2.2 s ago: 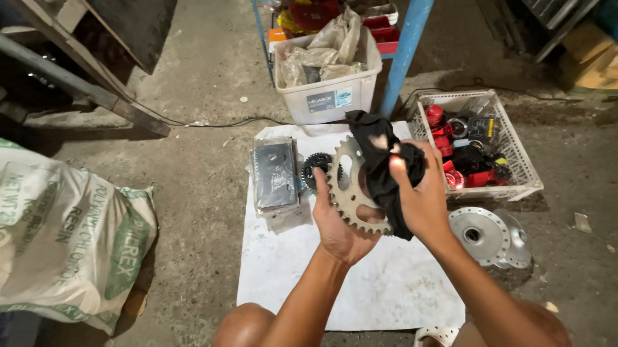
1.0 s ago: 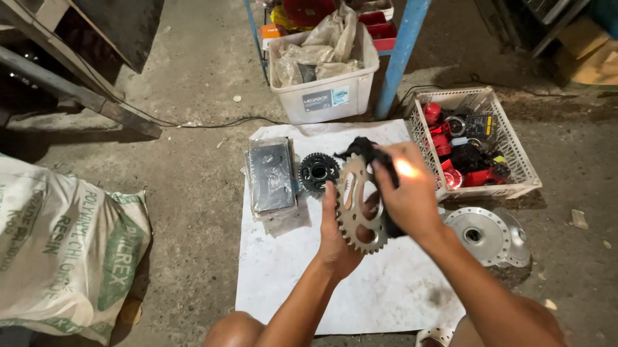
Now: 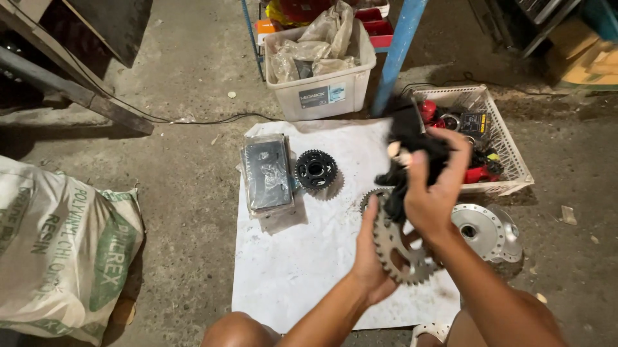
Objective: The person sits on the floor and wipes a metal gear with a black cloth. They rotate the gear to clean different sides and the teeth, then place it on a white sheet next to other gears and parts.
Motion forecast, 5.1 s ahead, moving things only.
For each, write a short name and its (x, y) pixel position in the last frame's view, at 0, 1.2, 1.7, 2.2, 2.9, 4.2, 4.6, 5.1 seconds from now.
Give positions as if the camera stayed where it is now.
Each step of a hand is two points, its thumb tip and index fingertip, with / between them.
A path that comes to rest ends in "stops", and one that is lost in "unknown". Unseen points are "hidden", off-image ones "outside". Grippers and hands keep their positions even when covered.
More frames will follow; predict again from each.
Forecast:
large silver sprocket: (408, 243) (357, 205) (341, 219) (357, 218) (303, 179) (332, 184) (323, 185) (330, 189)
black cloth: (411, 156) (389, 153) (352, 190) (364, 178) (347, 187) (384, 176) (376, 173) (381, 170)
left hand: (371, 198)/(414, 193) (325, 170)/(360, 168) (324, 166)/(355, 176) (339, 170)/(368, 178) (247, 159)/(301, 149) (272, 163)/(326, 153) (269, 169)/(320, 155) (280, 165)/(335, 153)
right hand: (415, 158)/(431, 131) (380, 160)/(388, 156) (335, 214)/(347, 204) (348, 191)/(359, 179) (351, 205)/(348, 184) (371, 175)/(378, 170) (364, 180)/(374, 173) (371, 173)/(382, 164)

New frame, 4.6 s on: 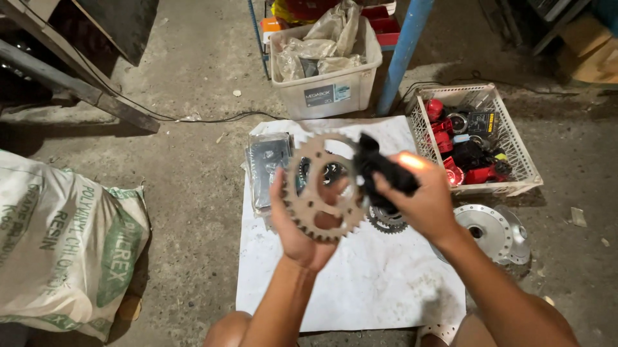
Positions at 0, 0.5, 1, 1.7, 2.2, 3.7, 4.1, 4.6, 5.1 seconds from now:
large silver sprocket: (326, 187) (334, 191) (367, 212) (364, 224) (307, 180) (300, 187) (305, 191) (315, 191) (315, 191)
black cloth: (380, 173) (385, 171) (394, 173) (363, 188) (343, 207) (357, 222) (363, 228) (368, 227) (368, 224)
left hand: (273, 171)/(324, 156) (283, 167)/(339, 154) (334, 191)/(380, 179) (332, 195)/(377, 193) (244, 169)/(296, 148) (243, 185)/(300, 156) (245, 181)/(291, 171) (259, 179)/(321, 171) (259, 185)/(316, 180)
right hand: (368, 181)/(378, 174) (376, 174)/(386, 165) (382, 173)/(396, 180) (354, 207)/(356, 187) (349, 220)/(344, 210) (353, 200)/(343, 186) (354, 200)/(347, 188) (372, 183)/(356, 182) (368, 185)/(352, 189)

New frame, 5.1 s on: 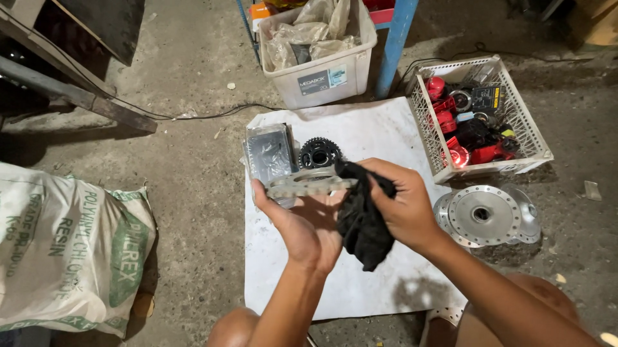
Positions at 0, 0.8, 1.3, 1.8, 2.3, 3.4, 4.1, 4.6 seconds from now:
large silver sprocket: (309, 184) (311, 183) (307, 187) (308, 191) (312, 186) (305, 191) (322, 175) (328, 170)
black cloth: (365, 216) (375, 221) (359, 221) (354, 225) (383, 224) (356, 230) (378, 215) (384, 203)
left hand: (248, 182)/(311, 172) (259, 182)/(324, 162) (245, 185)/(300, 167) (259, 187)/(299, 172) (251, 176)/(306, 170) (251, 180)/(292, 173) (281, 169)/(306, 165) (286, 171)/(305, 167)
right hand: (362, 176)/(347, 181) (382, 177)/(360, 169) (351, 188)/(337, 179) (348, 185)/(332, 186) (371, 158)/(347, 158) (341, 190)/(321, 186) (372, 162)/(349, 165) (390, 150)/(378, 147)

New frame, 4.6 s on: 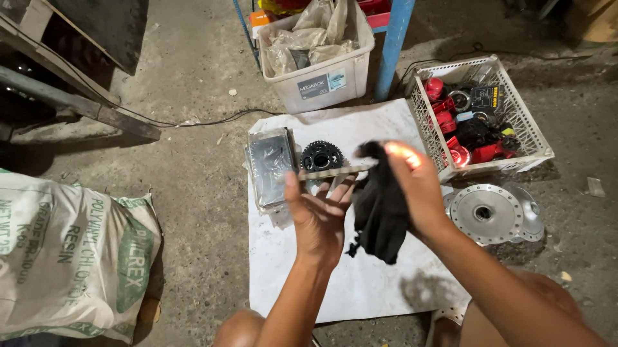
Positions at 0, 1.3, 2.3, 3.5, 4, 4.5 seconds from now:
large silver sprocket: (324, 173) (314, 181) (313, 179) (314, 182) (305, 181) (313, 182)
black cloth: (380, 204) (367, 208) (374, 200) (366, 219) (354, 217) (364, 211)
left hand: (282, 176)/(303, 171) (278, 181)/(291, 162) (270, 177)/(285, 164) (308, 188)/(282, 171) (295, 179)/(278, 164) (307, 188)/(277, 172)
right hand: (384, 152)/(373, 149) (362, 181)/(345, 165) (381, 181)/(364, 146) (369, 164)/(368, 195) (350, 187)/(333, 161) (376, 157)/(359, 166)

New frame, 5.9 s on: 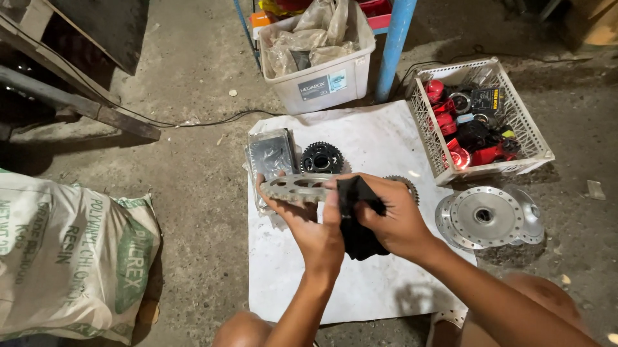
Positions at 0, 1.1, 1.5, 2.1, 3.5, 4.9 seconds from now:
large silver sprocket: (304, 188) (310, 186) (312, 183) (343, 158) (272, 203) (297, 193)
black cloth: (361, 218) (366, 217) (366, 229) (370, 221) (341, 249) (344, 242)
left hand: (339, 192)/(264, 177) (346, 196)/(266, 173) (362, 192)/(267, 166) (299, 174)/(318, 160) (226, 194)/(261, 171) (251, 187)/(262, 182)
right hand: (348, 200)/(333, 195) (362, 182)/(342, 180) (355, 164)/(344, 192) (403, 144)/(367, 163) (335, 227)/(311, 218) (349, 188)/(338, 195)

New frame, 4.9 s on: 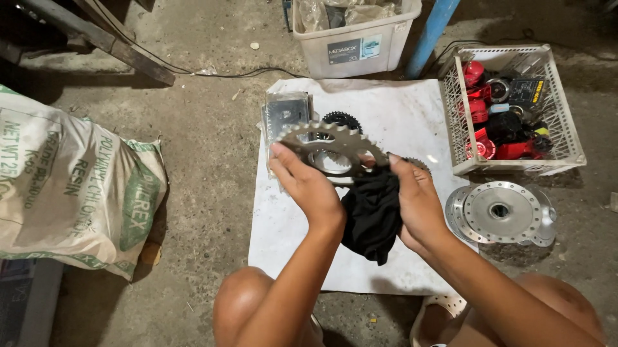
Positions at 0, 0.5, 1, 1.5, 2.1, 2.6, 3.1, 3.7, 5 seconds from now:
large silver sprocket: (330, 154) (331, 149) (322, 151) (342, 150) (376, 129) (372, 144) (343, 150) (340, 137) (356, 155)
black cloth: (371, 214) (373, 202) (370, 204) (380, 201) (416, 191) (417, 196) (401, 219) (442, 174) (390, 101)
left hand: (283, 140)/(292, 138) (270, 128)/(297, 134) (263, 128)/(294, 141) (283, 125)/(306, 134) (333, 128)/(324, 109) (367, 138)/(318, 129) (330, 144)/(311, 136) (316, 129)/(331, 111) (313, 127)/(395, 107)
right hand: (387, 158)/(373, 164) (397, 152)/(377, 151) (378, 166)/(361, 144) (393, 135)/(382, 160) (432, 127)/(424, 143) (399, 158)/(399, 150) (374, 181)/(372, 167) (475, 108)/(452, 120) outside

